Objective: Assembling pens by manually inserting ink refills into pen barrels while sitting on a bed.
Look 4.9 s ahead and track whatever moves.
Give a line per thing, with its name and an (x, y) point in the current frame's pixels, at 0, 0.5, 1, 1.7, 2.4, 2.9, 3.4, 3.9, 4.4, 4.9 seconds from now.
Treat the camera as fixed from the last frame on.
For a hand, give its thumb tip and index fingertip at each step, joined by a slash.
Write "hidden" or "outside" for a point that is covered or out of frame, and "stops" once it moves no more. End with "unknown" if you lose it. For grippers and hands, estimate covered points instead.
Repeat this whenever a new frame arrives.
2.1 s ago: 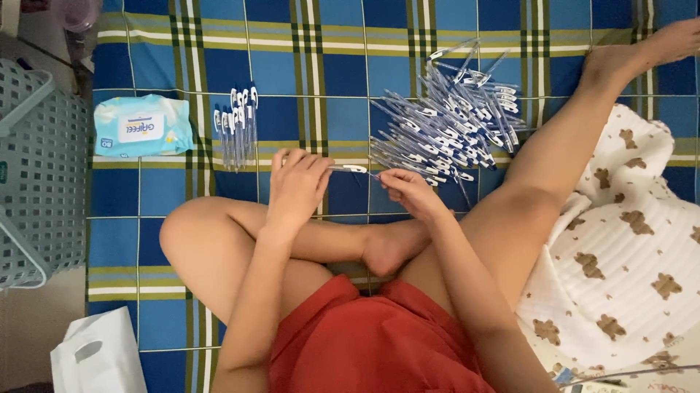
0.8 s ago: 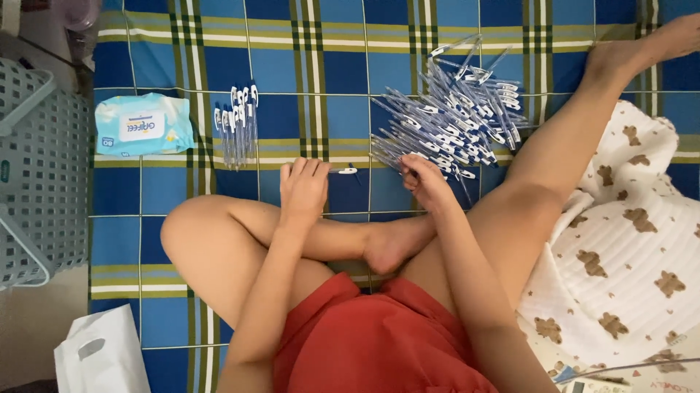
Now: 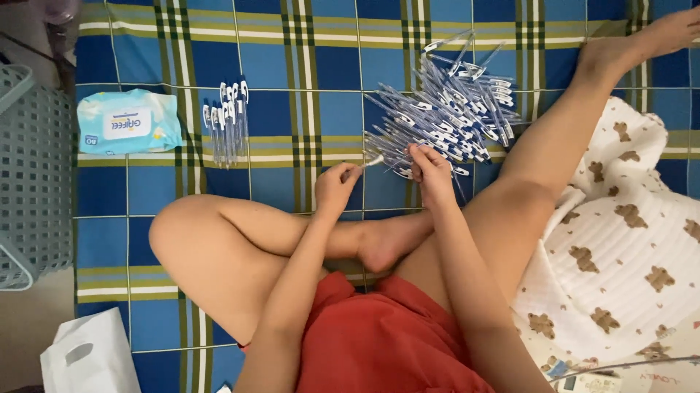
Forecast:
thin blue ink refill: hidden (399, 155) (390, 157) (385, 162) (381, 163) (378, 165) (375, 169) (410, 154) (417, 155) (407, 152)
right hand: (413, 146)/(413, 152) (410, 146)/(410, 146) (408, 147)/(407, 144) (405, 149)/(405, 147) (397, 152)/(400, 154) (388, 157)/(393, 160) (383, 160)/(384, 158) (417, 145)/(426, 134) (421, 145)/(443, 129) (399, 153)/(421, 132)

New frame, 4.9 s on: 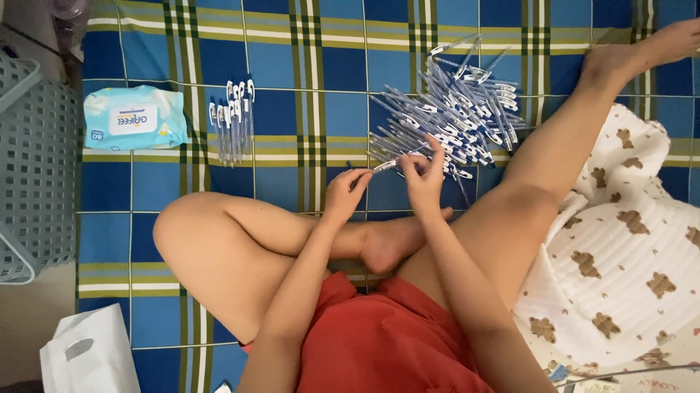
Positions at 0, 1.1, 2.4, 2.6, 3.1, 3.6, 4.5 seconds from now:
clear pen with white clip: (375, 169) (380, 171) (423, 153) hidden hidden hidden hidden
clear pen with white clip: hidden hidden hidden hidden (274, 118) (380, 178) (391, 172)
left hand: (369, 170)/(373, 171) (370, 171)/(374, 170) (345, 157)/(342, 147) (295, 134)/(289, 123) (275, 142)/(265, 129) (371, 202)/(372, 190) (370, 194)/(380, 190)
right hand: (403, 156)/(425, 135) (419, 148)/(417, 149) (430, 148)/(426, 146) (468, 136)/(471, 133) (437, 148)/(442, 143) (398, 156)/(397, 158) (420, 146)/(409, 146)

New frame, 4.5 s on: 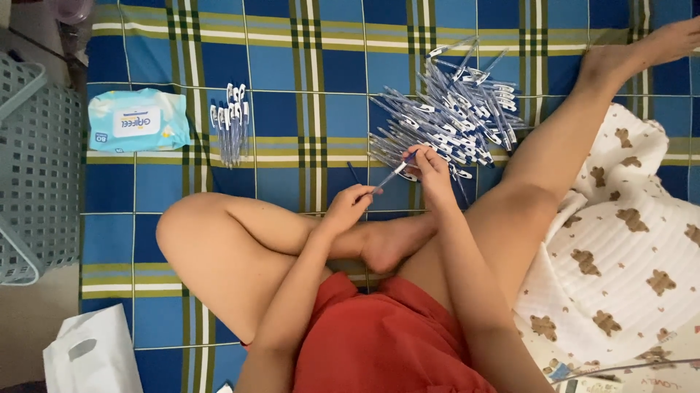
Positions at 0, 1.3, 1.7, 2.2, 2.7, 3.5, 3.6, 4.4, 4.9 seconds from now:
clear pen with white clip: (392, 175) (370, 167) (346, 165) (323, 147) (341, 153) (349, 161) (351, 165) (355, 170) (361, 178)
thin blue ink refill: hidden hidden hidden hidden (402, 153) (398, 154) (398, 155) (400, 160) (394, 166)
left hand: (371, 196)/(381, 192) (360, 171)/(367, 167) (332, 172)/(341, 165) (315, 167)/(317, 156) (323, 169)/(333, 162) (328, 174)/(338, 167) (330, 175)/(340, 170) (333, 178)/(343, 174) (341, 183)/(351, 178)
right hand: (420, 149)/(409, 149) (399, 155)/(390, 162) (418, 147)/(410, 149) (380, 163)/(377, 161) (403, 153)/(401, 149) (404, 156)/(401, 153) (406, 156)/(402, 152) (413, 154)/(407, 156) (399, 169)/(391, 169)

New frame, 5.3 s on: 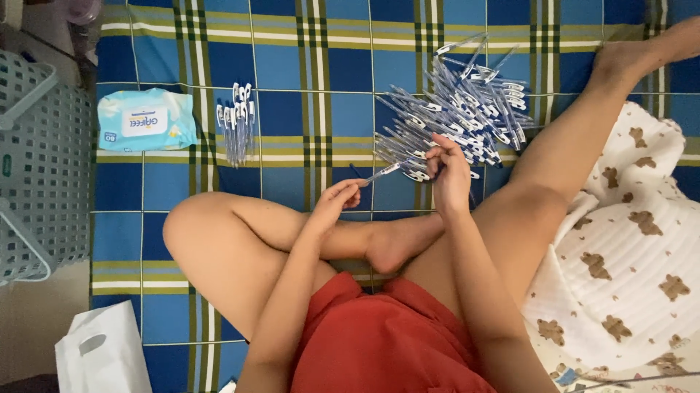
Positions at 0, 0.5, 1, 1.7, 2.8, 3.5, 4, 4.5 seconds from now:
clear pen with white clip: (378, 175) (396, 181) (391, 177) (387, 177) (390, 178) hidden hidden hidden
small bunch of clear pens: (236, 122) (236, 122) (236, 122) (236, 122) (236, 122) (240, 120) (264, 126) (270, 128)
dark blue pen insert: (357, 171) (357, 171) (357, 171) (357, 171) (357, 171) (357, 171) (357, 171) (402, 166)
left hand: (356, 185)/(365, 180) (371, 192)/(378, 188) (368, 190)/(377, 187) (364, 189)/(370, 183) (372, 189)/(378, 182) (257, 126)/(230, 103) (271, 148)/(265, 113) (281, 134)/(269, 129)
right hand: (441, 157)/(434, 136) (438, 150)/(432, 132) (422, 153)/(413, 141) (417, 159)/(403, 157) (406, 159)/(402, 169) (463, 148)/(467, 142) (363, 183)/(368, 177) (404, 157)/(407, 155)

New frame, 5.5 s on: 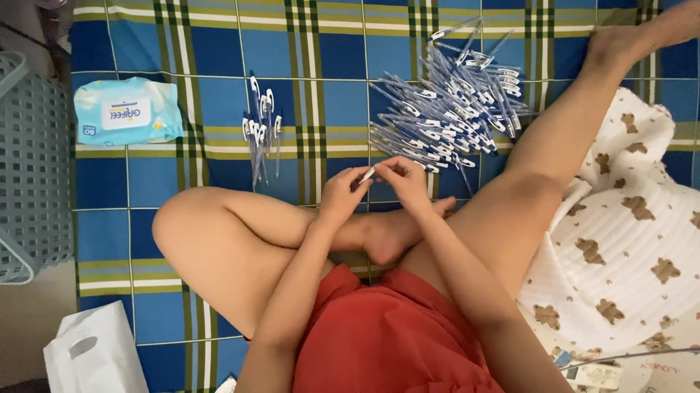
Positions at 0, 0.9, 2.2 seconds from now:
clear pen with white clip: (364, 178) (356, 178) (351, 158)
left hand: (371, 179)/(372, 169) (351, 162)/(359, 151) (358, 162)/(362, 159)
right hand: (375, 165)/(375, 166) (413, 137)/(415, 135) (376, 156)/(372, 166)

